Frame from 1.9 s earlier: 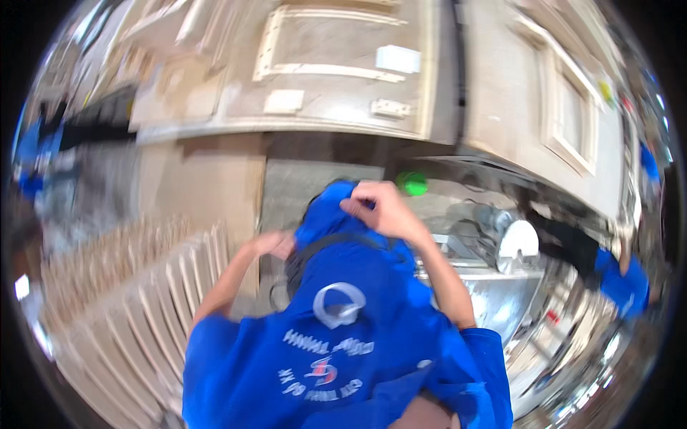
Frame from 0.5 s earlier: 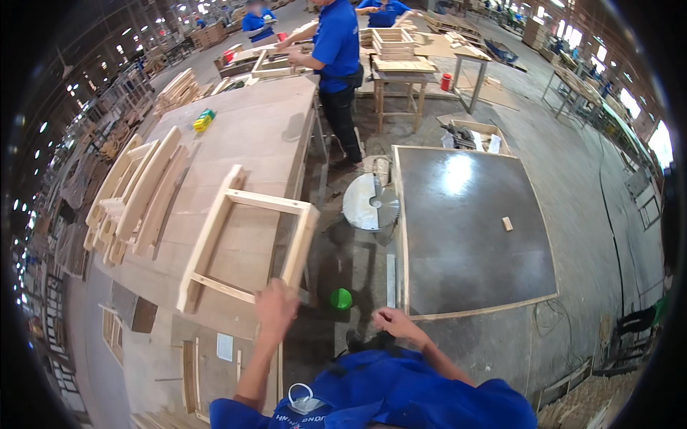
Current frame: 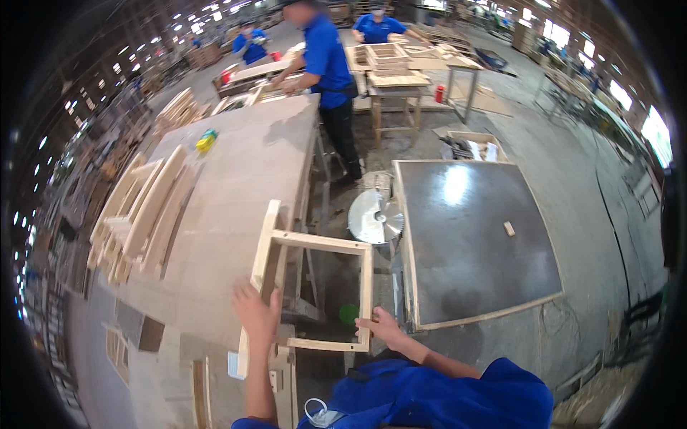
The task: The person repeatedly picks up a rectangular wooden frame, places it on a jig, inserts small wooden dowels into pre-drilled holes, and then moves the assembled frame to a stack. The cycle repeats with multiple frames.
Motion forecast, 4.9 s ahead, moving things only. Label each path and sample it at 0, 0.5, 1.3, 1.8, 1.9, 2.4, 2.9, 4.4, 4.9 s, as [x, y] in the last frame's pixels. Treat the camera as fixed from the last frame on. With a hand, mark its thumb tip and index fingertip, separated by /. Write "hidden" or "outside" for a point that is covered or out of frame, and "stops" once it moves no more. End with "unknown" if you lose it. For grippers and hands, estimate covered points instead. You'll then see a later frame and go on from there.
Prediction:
rectangular wooden frame: [311, 290] [340, 291] [493, 291] [477, 292] [477, 291] [479, 290] [476, 291] [487, 291] [486, 289]
left hand: [273, 291]/[249, 279] [281, 295]/[271, 281] [460, 331]/[458, 329] [459, 328]/[459, 330] [460, 323]/[460, 325] [471, 329]/[453, 319] [458, 316]/[441, 309] [471, 310]/[454, 308] [468, 306]/[453, 302]
right hand: [357, 322]/[364, 315] [384, 325]/[391, 314] [500, 251]/[497, 241] [478, 261]/[477, 254] [478, 260]/[476, 253] [497, 265]/[502, 253] [499, 250]/[501, 242] [498, 235]/[501, 242] [483, 236]/[492, 234]

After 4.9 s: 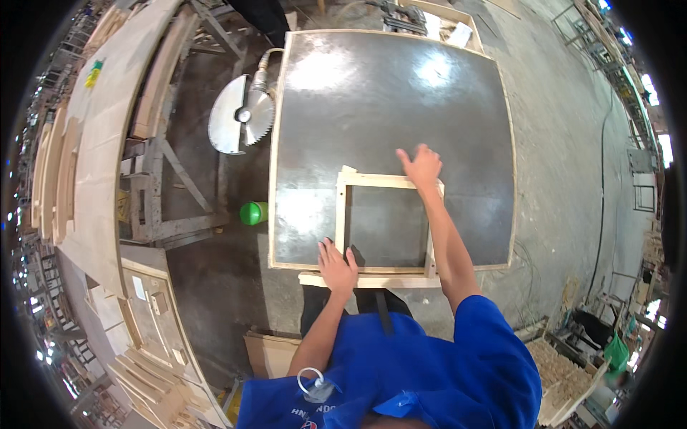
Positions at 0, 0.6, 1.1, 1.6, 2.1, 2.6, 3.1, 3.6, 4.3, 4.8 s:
small wooden block: [349, 172] [349, 172] [349, 172] [397, 138] [384, 141] stops
left hand: [348, 251]/[329, 240] [347, 254]/[334, 246] [338, 264]/[334, 259] [344, 259]/[334, 252] [351, 257]/[334, 249] [351, 267]/[334, 258] [346, 254]/[335, 251] [345, 256]/[337, 251] [340, 252]/[335, 245] [348, 190]/[329, 181]
right hand: [399, 152]/[418, 152] [427, 151]/[437, 156] [434, 185]/[439, 191] [391, 139]/[398, 127] [399, 157]/[407, 155] [436, 167]/[440, 177] [366, 152]/[382, 147] [402, 146]/[417, 146] [436, 189]/[440, 193] [433, 241]/[440, 244]

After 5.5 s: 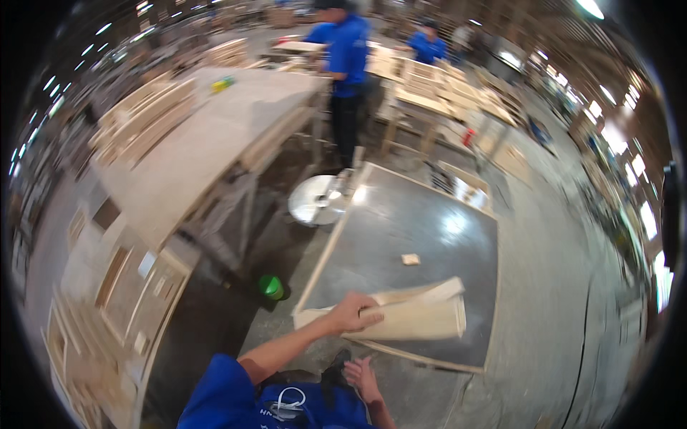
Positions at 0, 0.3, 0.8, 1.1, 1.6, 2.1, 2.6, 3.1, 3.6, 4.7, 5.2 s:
rectangular wooden frame: [397, 313] [235, 288] [133, 297] [131, 305] [128, 301] [138, 309] stops
thin wooden dowel rod: hidden hidden [93, 265] [93, 265] [93, 265] [84, 273] [115, 303] [119, 313] [118, 310] [128, 276] [132, 279]
left hand: [383, 318]/[373, 315] [136, 314]/[160, 282] [128, 356]/[132, 353] [135, 362]/[139, 360] [106, 314]/[94, 326] [115, 315]/[110, 324] stops
right hand: [365, 358]/[352, 361] [267, 326]/[276, 321] [156, 289]/[165, 285] [149, 285]/[155, 283] [144, 281]/[149, 277] [89, 265]/[86, 273] [118, 305]/[122, 308] [120, 316]/[123, 321] [119, 314]/[121, 319] [127, 280]/[132, 281] [134, 286]/[136, 284]

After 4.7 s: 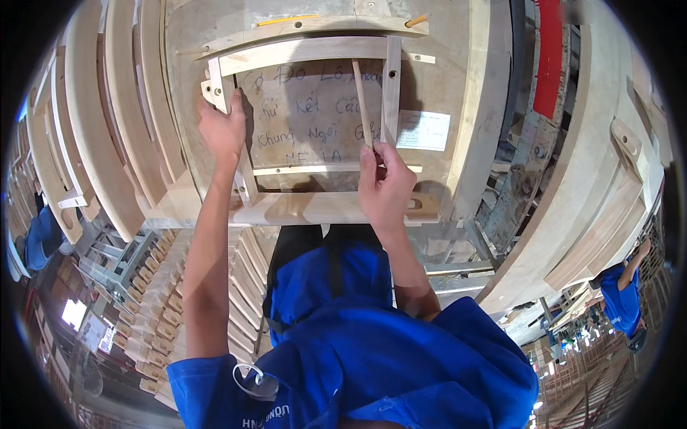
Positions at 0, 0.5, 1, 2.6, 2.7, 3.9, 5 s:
rectangular wooden frame: [311, 124] [312, 122] [314, 128] [315, 139] [315, 140] [31, 207] [50, 157]
thin wooden dowel rod: [362, 104] [355, 83] [359, 80] outside outside [260, 29] [260, 29]
left hand: [238, 91]/[212, 96] [238, 90]/[212, 93] [239, 90]/[216, 96] [333, 202]/[331, 183] [332, 202]/[331, 183] unknown
right hand: [365, 148]/[367, 148] [348, 112]/[355, 109] [353, 112]/[358, 111] outside outside [476, 276]/[472, 267] [478, 227]/[475, 224]

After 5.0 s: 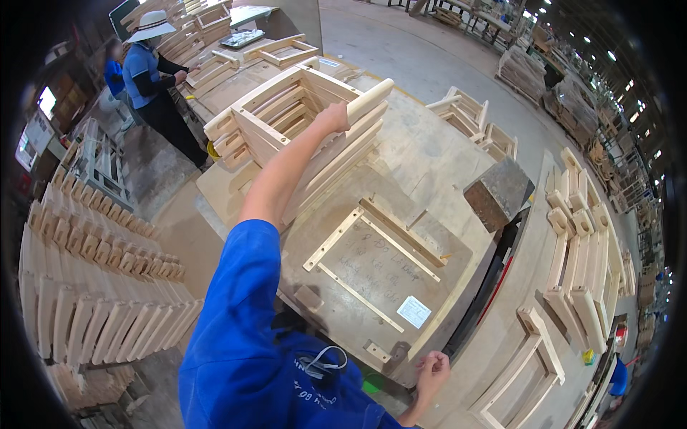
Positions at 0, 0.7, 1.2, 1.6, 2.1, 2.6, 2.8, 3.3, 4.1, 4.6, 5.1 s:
rectangular wooden frame: [295, 113] [304, 112] [313, 106] stops
rectangular wooden frame: [521, 375] [521, 375] [504, 384] outside outside outside outside outside outside stops
left hand: [346, 126]/[343, 112] [334, 98]/[327, 99] [401, 180]/[413, 162] [401, 391]/[422, 416] outside outside outside outside outside outside outside
right hand: [432, 354]/[430, 355] [526, 373]/[532, 378] [476, 367]/[478, 372] outside outside outside outside outside outside outside outside

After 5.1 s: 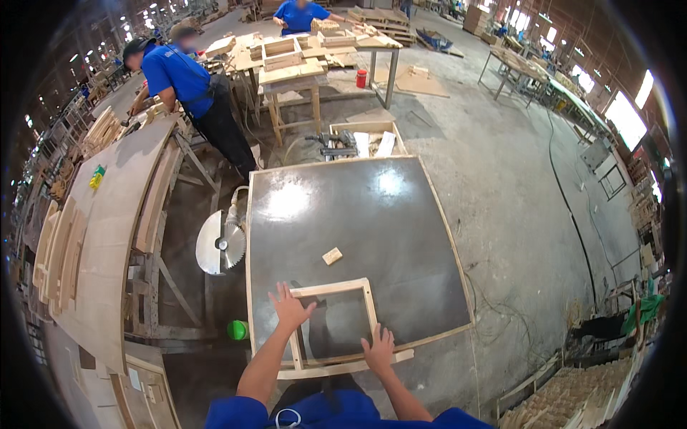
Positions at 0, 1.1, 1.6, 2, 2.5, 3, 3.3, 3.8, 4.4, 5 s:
rectangular wooden frame: [333, 327] [168, 379] [153, 419] [158, 423] [152, 419] [155, 418] [160, 421] [153, 418] stops
thin wooden dowel rod: hidden hidden [107, 410] [107, 410] [107, 410] [107, 410] [107, 410] [118, 424] [140, 425] [140, 426]
left hand: [314, 308]/[293, 292] [145, 428]/[143, 404] outside outside outside outside stops
right hand: [364, 340]/[381, 326] [217, 391]/[221, 386] [150, 404]/[153, 397] [155, 401]/[158, 399] [154, 401]/[156, 399] [136, 405]/[140, 402] [117, 402]/[128, 416] [121, 426]/outside [143, 426]/[149, 427] [143, 428]/[149, 428]

